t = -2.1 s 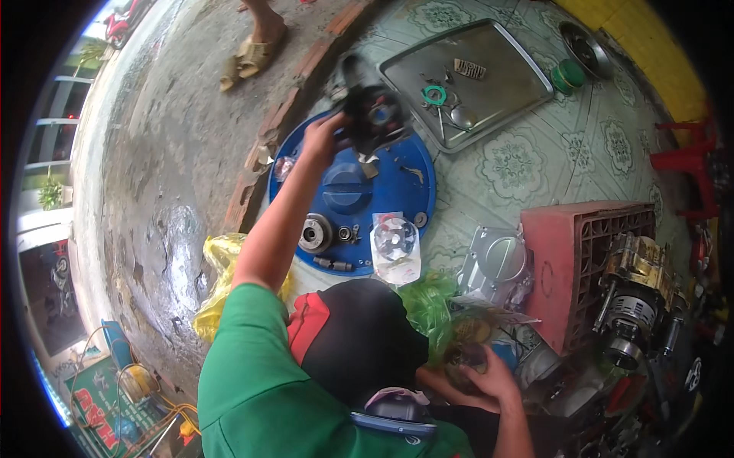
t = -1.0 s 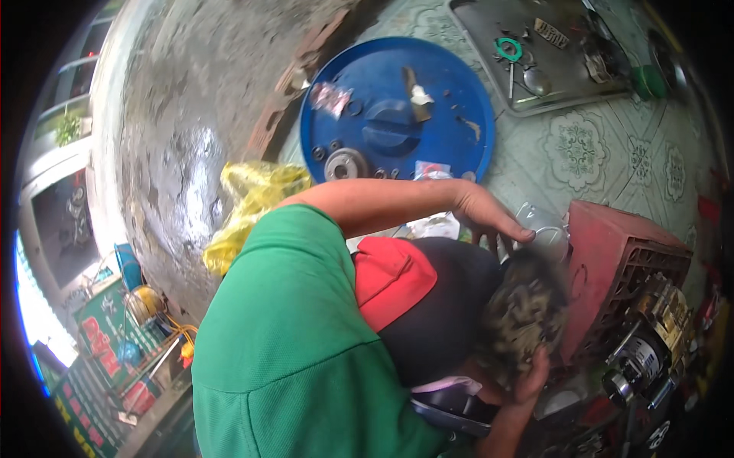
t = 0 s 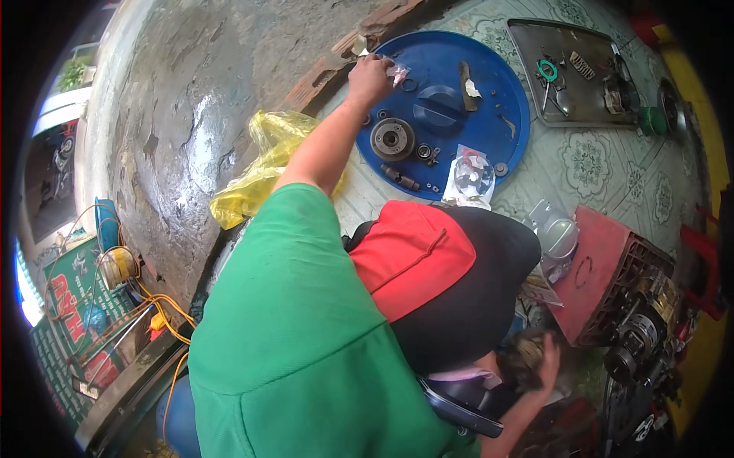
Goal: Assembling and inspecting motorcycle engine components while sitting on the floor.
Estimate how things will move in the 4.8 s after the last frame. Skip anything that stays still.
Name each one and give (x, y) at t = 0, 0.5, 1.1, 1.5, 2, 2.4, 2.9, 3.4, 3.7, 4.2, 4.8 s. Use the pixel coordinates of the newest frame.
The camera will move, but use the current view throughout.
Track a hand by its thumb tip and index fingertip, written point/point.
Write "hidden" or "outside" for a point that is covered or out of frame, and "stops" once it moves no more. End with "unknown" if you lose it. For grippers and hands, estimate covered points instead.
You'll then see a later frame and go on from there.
dirty camouflage rag: (524, 355) (501, 348) (494, 349) hidden hidden hidden hidden hidden hidden hidden hidden
small red and clear plastic packet: (397, 74) (397, 64) (515, 83) (595, 83) stops
left hand: (399, 75)/(392, 67) (382, 68)/(384, 60) (510, 83)/(505, 83) (557, 117)/(549, 104) (369, 82)/(364, 82) (375, 73)/(367, 72) (385, 63)/(378, 62) (476, 105)/(479, 97) (494, 117)/(494, 108) (487, 178)/(492, 168) (486, 115)/(487, 120)
right hand: (548, 339)/(543, 335) (513, 324)/(520, 323) (507, 335)/(511, 333) (508, 334)/(510, 332) (509, 332)/(511, 328) (506, 333)/(511, 327) (505, 331)/(508, 328) (505, 332)/(511, 328) (506, 336)/(505, 338) (508, 335)/(507, 333) (504, 335)/(505, 332)

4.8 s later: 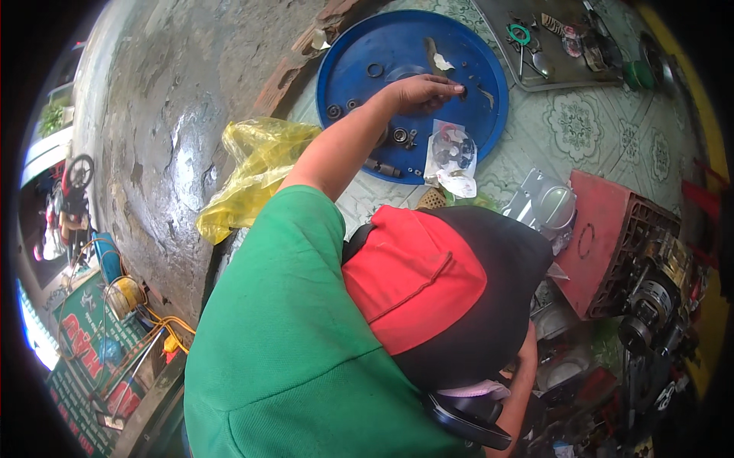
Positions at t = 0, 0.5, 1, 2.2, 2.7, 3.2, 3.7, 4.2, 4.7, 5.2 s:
small round metal bearing: (399, 135) hidden hidden (425, 123) (455, 110) (452, 144) (446, 73) (520, 55) (529, 69) (529, 69)
left hand: (461, 89)/(464, 93) (478, 138)/(463, 121) (394, 130)/(400, 118) (427, 131)/(424, 120) (436, 121)/(468, 105) (458, 150)/(455, 148) (453, 79)/(442, 75) (525, 60)/(505, 64) (407, 88)/(401, 82) (407, 90)/(396, 91)

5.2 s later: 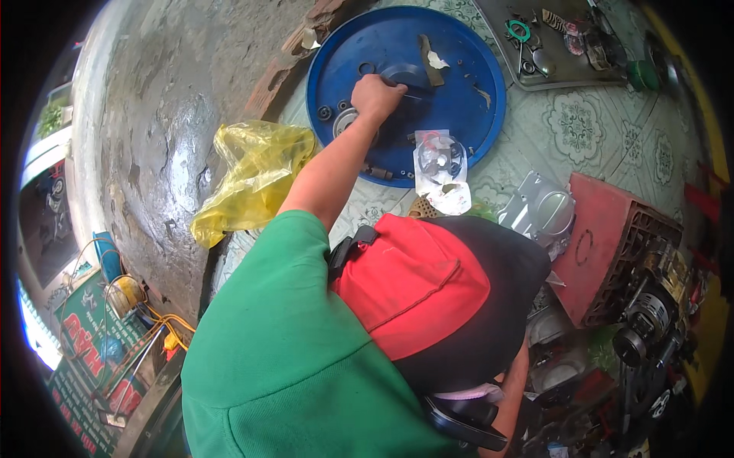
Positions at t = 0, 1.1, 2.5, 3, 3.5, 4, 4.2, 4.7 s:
black round oil seal: (325, 112) (325, 112) (335, 101) (331, 90) (370, 28) stops
smaller black oil seal: (343, 105) (343, 105) (343, 98) (336, 85) (380, 40) stops
thin black ring: (367, 69) (367, 69) (367, 69) (367, 69) (367, 69) (371, 65) (365, 50) (365, 41)
left hand: (403, 89)/(392, 89) (513, 35)/(522, 39) (340, 110)/(342, 92) (337, 101)/(333, 86) (366, 49)/(362, 25) (368, 76)/(370, 56) (370, 60)/(364, 42) (420, 138)/(432, 128)

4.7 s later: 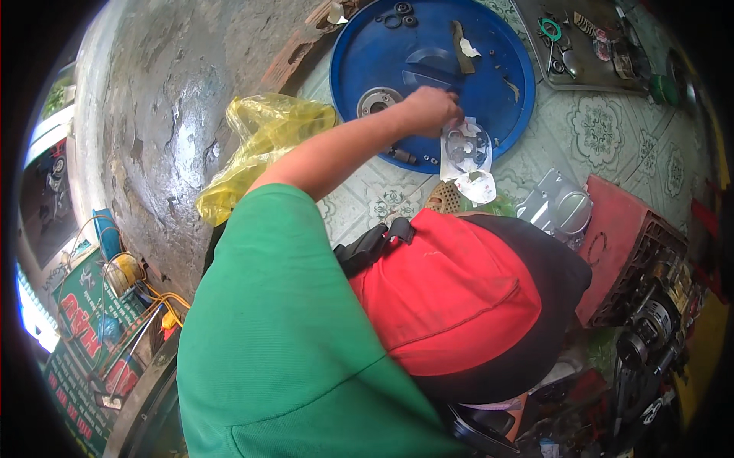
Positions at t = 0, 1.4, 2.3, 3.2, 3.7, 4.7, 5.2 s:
metal disc in white plastic packaging: (467, 155) (467, 155) (467, 155) (467, 155) (467, 155) (494, 155) (505, 130)
flat metal blade: (462, 47) (462, 47) (454, 35) (444, 46) (437, 37) stops
left hand: (444, 124)/(457, 116) (388, 11)/(375, 9) (460, 63)/(459, 55) (448, 50)/(435, 39) (480, 57)/(480, 54) (456, 148)/(503, 146) (385, 165)/(389, 151)
right hand: (511, 319)/(516, 306) (511, 319)/(514, 309) (514, 321)/(515, 311) (514, 318)/(515, 311) (505, 322)/(512, 311) (505, 322)/(513, 312) (527, 321)/(529, 312)

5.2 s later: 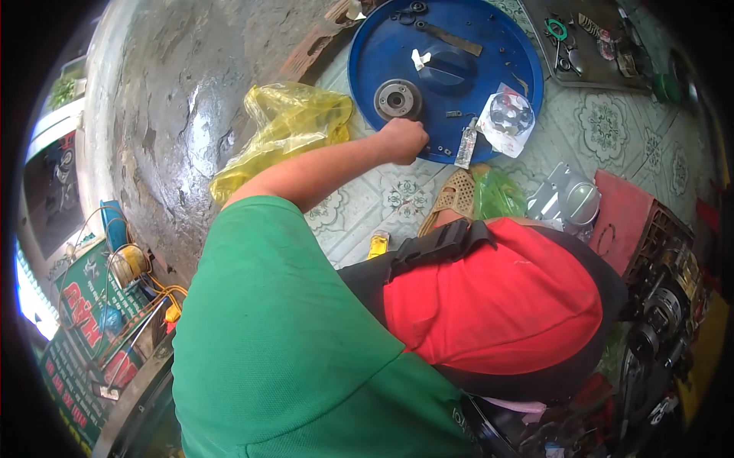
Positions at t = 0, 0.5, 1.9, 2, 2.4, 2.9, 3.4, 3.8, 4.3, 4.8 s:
silver engine side cover: (567, 199) (567, 199) (567, 199) (567, 199) (567, 199) (567, 199) (567, 199) (579, 243) (576, 210) (576, 185)
left hand: (408, 160)/(412, 148) (429, 161)/(430, 147) (688, 286)/(713, 191) (682, 269)/(703, 180) (627, 206)/(650, 158) (671, 329)/(700, 259) unknown
right hand: (546, 329)/(549, 321) (513, 319)/(515, 312) (536, 172)/(540, 169) (529, 175)/(534, 170) (494, 190)/(497, 188) (516, 299)/(520, 294) (586, 306)/(584, 308) (588, 227)/(586, 227) (565, 236)/(575, 234) (589, 219)/(588, 215)

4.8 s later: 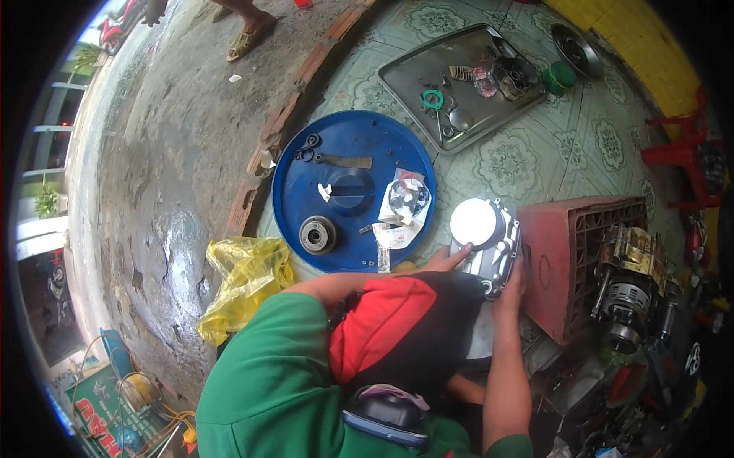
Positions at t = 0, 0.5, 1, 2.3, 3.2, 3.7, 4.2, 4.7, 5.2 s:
metal disc in white plastic packaging: (405, 206) (405, 206) (405, 206) (405, 206) (300, 161) (301, 187) (287, 195) (293, 194) (293, 194)
silver engine side cover: (484, 240) (483, 227) (505, 169) (438, 70) (438, 70) (438, 70) hidden hidden hidden
green ring gasket: (432, 98) (431, 111) (430, 122) stops
metal coil spring: (461, 73) (455, 70) (482, 106) (482, 107) (482, 107) (482, 107) hidden hidden hidden
left hand: (467, 252)/(448, 251) (456, 90)/(444, 69) (478, 135)/(475, 111) (390, 207)/(389, 178) (305, 174)/(296, 154) (317, 203)/(320, 183) (330, 189)/(327, 179) (367, 227)/(384, 216) (358, 231)/(355, 225)
right hand: (510, 259)/(512, 253) (518, 248)/(503, 238) (544, 202)/(527, 195) (526, 205)/(511, 210) (497, 327)/(501, 313) (498, 334)/(503, 321) (499, 340)/(503, 329) stops

